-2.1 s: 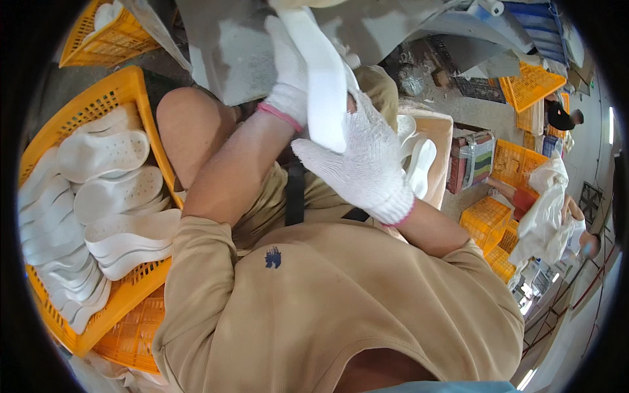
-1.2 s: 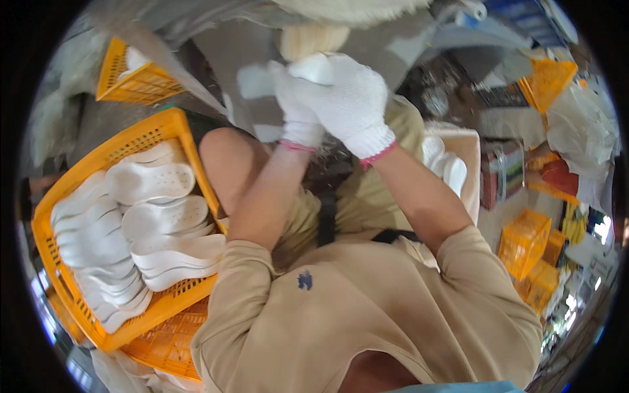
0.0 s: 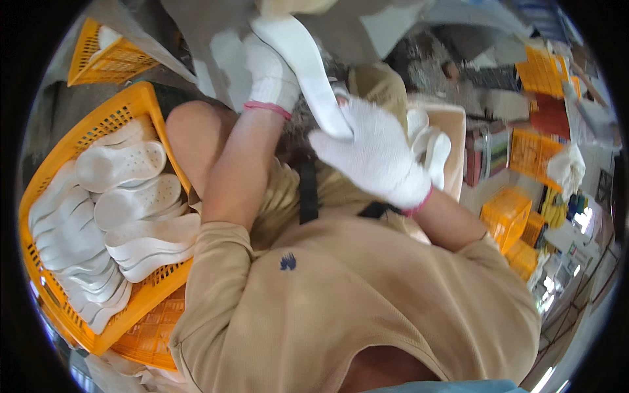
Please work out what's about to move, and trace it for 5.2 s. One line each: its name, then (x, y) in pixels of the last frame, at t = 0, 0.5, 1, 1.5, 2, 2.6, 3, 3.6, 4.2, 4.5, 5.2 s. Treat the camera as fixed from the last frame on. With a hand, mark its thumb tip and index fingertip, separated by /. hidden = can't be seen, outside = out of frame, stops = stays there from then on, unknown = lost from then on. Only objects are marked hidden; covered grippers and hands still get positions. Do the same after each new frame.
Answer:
white shoe sole: (310, 74) (342, 86) (438, 113) hidden hidden hidden hidden hidden hidden hidden hidden
white shoe sole: (120, 165) (120, 165) (120, 165) (118, 162) (375, 98) (328, 9) (353, 63) (364, 0) (373, 47) (335, 72) (306, 36)
left hand: (259, 23)/(289, 24) (266, 24)/(302, 17) (154, 128)/(140, 129) (120, 162)/(114, 145) (348, 63)/(343, 64) (297, 7)/(296, 6) (353, 44)/(346, 39) outside (365, 11)/(356, 7) (306, 23)/(343, 27) (278, 19)/(303, 23)
right hand: (306, 117)/(321, 104) (381, 135)/(375, 124) (447, 163)/(453, 158) (398, 137)/(399, 114) (426, 146)/(421, 133) (386, 18)/(382, 16) (378, 19)/(383, 18) (403, 21)/(417, 13) (386, 36)/(399, 17) (354, 111)/(346, 88) (295, 55)/(304, 49)

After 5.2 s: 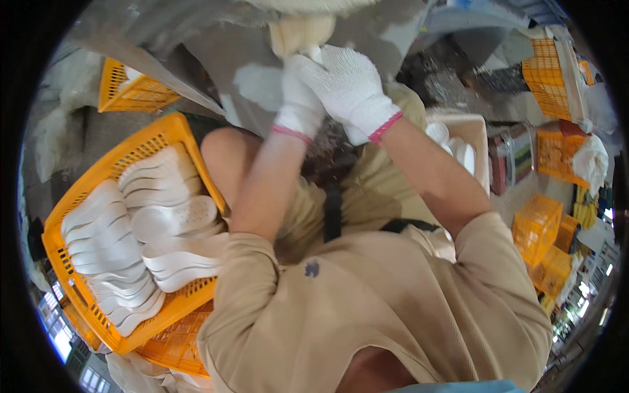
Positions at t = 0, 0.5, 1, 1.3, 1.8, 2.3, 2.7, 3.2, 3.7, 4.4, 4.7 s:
white shoe sole: (319, 64) (334, 111) (327, 84) (308, 64) (312, 79) (301, 68) (321, 89) (316, 102) (320, 90) (415, 96) (461, 168)
white shoe sole: (185, 250) (185, 250) (185, 250) (185, 250) (185, 250) (185, 250) (185, 250) (185, 250) (185, 250) (185, 250) (198, 255)
left hand: (291, 51)/(315, 52) (296, 51)/(328, 50) (297, 50)/(325, 39) (279, 49)/(308, 40) (289, 52)/(313, 46) (281, 51)/(307, 46) (266, 58)/(287, 49) (286, 59)/(309, 54) (275, 52)/(296, 49) (306, 115)/(296, 113) (158, 243)/(160, 254)
right hand: (308, 85)/(317, 78) (311, 123)/(323, 99) (325, 96)/(331, 83) (300, 86)/(311, 61) (303, 93)/(321, 73) (291, 94)/(311, 75) (278, 79)/(298, 66) (299, 101)/(308, 74) (323, 119)/(328, 110) (444, 151)/(443, 140) (463, 154)/(471, 149)

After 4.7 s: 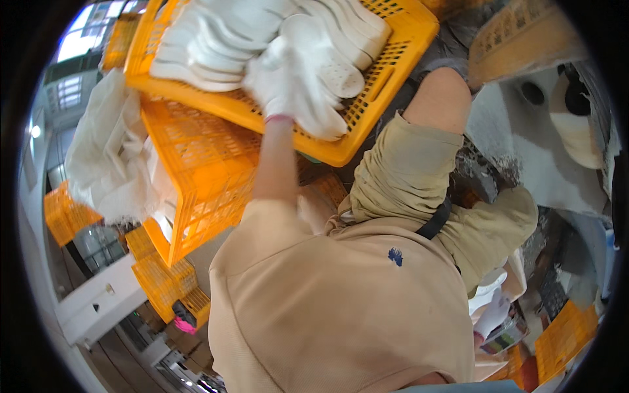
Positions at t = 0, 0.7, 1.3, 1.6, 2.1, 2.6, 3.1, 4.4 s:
white shoe sole: (305, 98) (321, 41) (526, 213) (541, 225) (557, 148) (540, 193) (561, 146) (536, 134)
left hand: (294, 51)/(281, 59) (340, 47)/(317, 20) (518, 208)/(527, 197) (555, 200)/(559, 203) (541, 108)/(534, 106) (560, 178)/(556, 178) (549, 120)/(542, 120) (536, 112)/(547, 130)
right hand: (501, 288)/(505, 293) (513, 246)/(520, 234) (504, 234)/(516, 219) (531, 280)/(542, 277) (582, 196)/(579, 190) (578, 204)/(578, 198) (584, 180)/(584, 181) (536, 143)/(541, 155)

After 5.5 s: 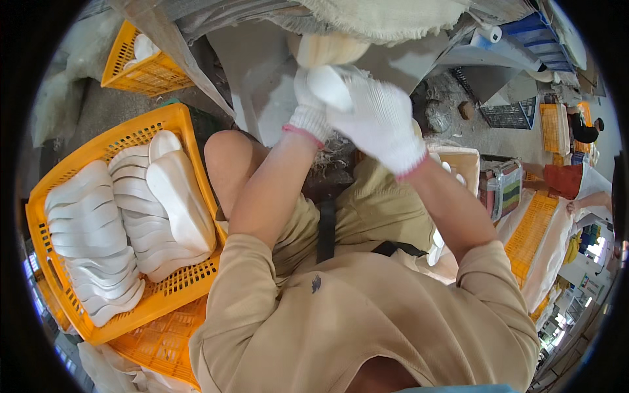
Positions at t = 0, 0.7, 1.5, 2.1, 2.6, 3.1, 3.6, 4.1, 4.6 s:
white shoe sole: (330, 88) (322, 102) (384, 40) (378, 40) (376, 42) (376, 39) (385, 42) (392, 68) (315, 79)
left hand: (310, 59)/(341, 55) (302, 71)/(299, 66) (373, 60)/(365, 44) (361, 57)/(344, 37) (359, 54)/(352, 40) (363, 47)/(362, 37) (370, 52)/(359, 40) (370, 61)/(363, 52) (280, 71)/(288, 63)
right hand: (331, 109)/(343, 89) (297, 84)/(311, 77) (374, 48)/(389, 51) (371, 33)/(376, 41) (371, 42)/(381, 44) (364, 46)/(380, 46) (377, 44)/(385, 46) (381, 86)/(394, 75) (306, 93)/(321, 81)

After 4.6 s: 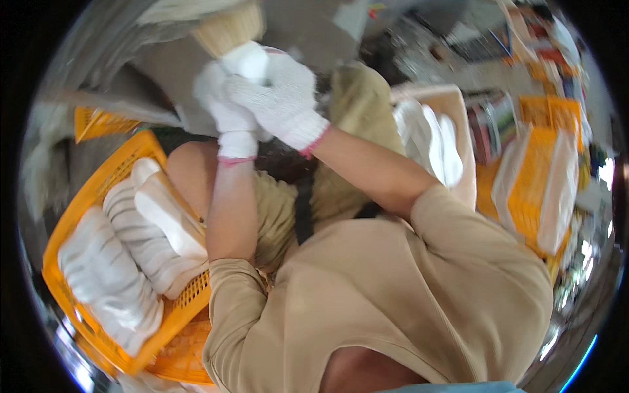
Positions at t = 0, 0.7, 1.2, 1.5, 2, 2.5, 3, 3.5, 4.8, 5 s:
white shoe sole: (248, 65) (263, 79) (276, 90) (278, 79) (272, 82) (336, 63) (335, 34) (341, 42) (292, 88) (375, 89)
left hand: (216, 71)/(223, 60) (244, 56)/(251, 46) (239, 52)/(266, 41) (240, 61)/(260, 52) (256, 49)/(266, 45) (291, 38)/(326, 31) (272, 13)/(319, 6) (286, 18)/(320, 13) (225, 61)/(256, 45) (238, 130)/(235, 122)
right hand: (233, 82)/(250, 65) (229, 91)/(244, 65) (263, 132)/(264, 95) (277, 123)/(271, 100) (249, 100)/(259, 91) (353, 91)/(355, 82) (324, 39)/(327, 31) (342, 42)/(342, 41) (299, 106)/(304, 75) (404, 136)/(409, 107)

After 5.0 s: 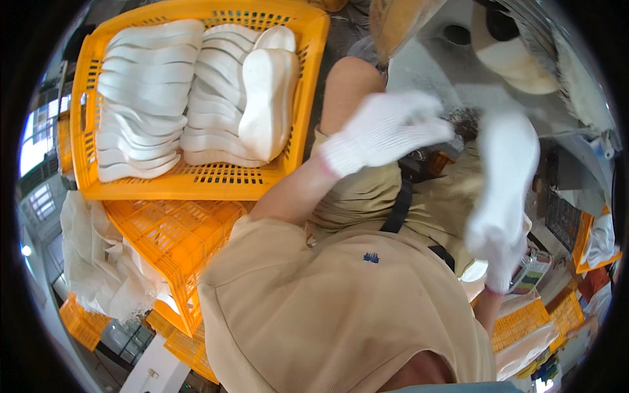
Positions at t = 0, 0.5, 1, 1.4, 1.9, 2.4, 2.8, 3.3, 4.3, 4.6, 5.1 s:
white shoe sole: (504, 177) (484, 248) hidden hidden hidden hidden hidden hidden hidden hidden hidden
white shoe sole: (263, 103) (196, 96) (501, 166) (541, 170) (518, 93) (508, 132) (525, 90) (514, 114) (468, 83) (471, 88) (491, 92)
left hand: (429, 110)/(422, 97) (221, 91)/(190, 73) (466, 152)/(476, 132) (535, 114)/(539, 113) (500, 55)/(501, 56) (512, 102)/(508, 100) (505, 59)/(496, 59) (518, 80)/(512, 80) (453, 51)/(457, 57) (453, 63)/(451, 50) (493, 98)/(492, 89)
right hand: (492, 226)/(509, 210) (506, 223)/(512, 218) (510, 200)/(507, 183) (538, 219)/(551, 207) (540, 125)/(545, 119) (540, 120)/(546, 111) (544, 108)/(545, 110) (521, 169)/(535, 148) (482, 81)/(476, 87) (479, 80)/(475, 83) (487, 94)/(497, 93)

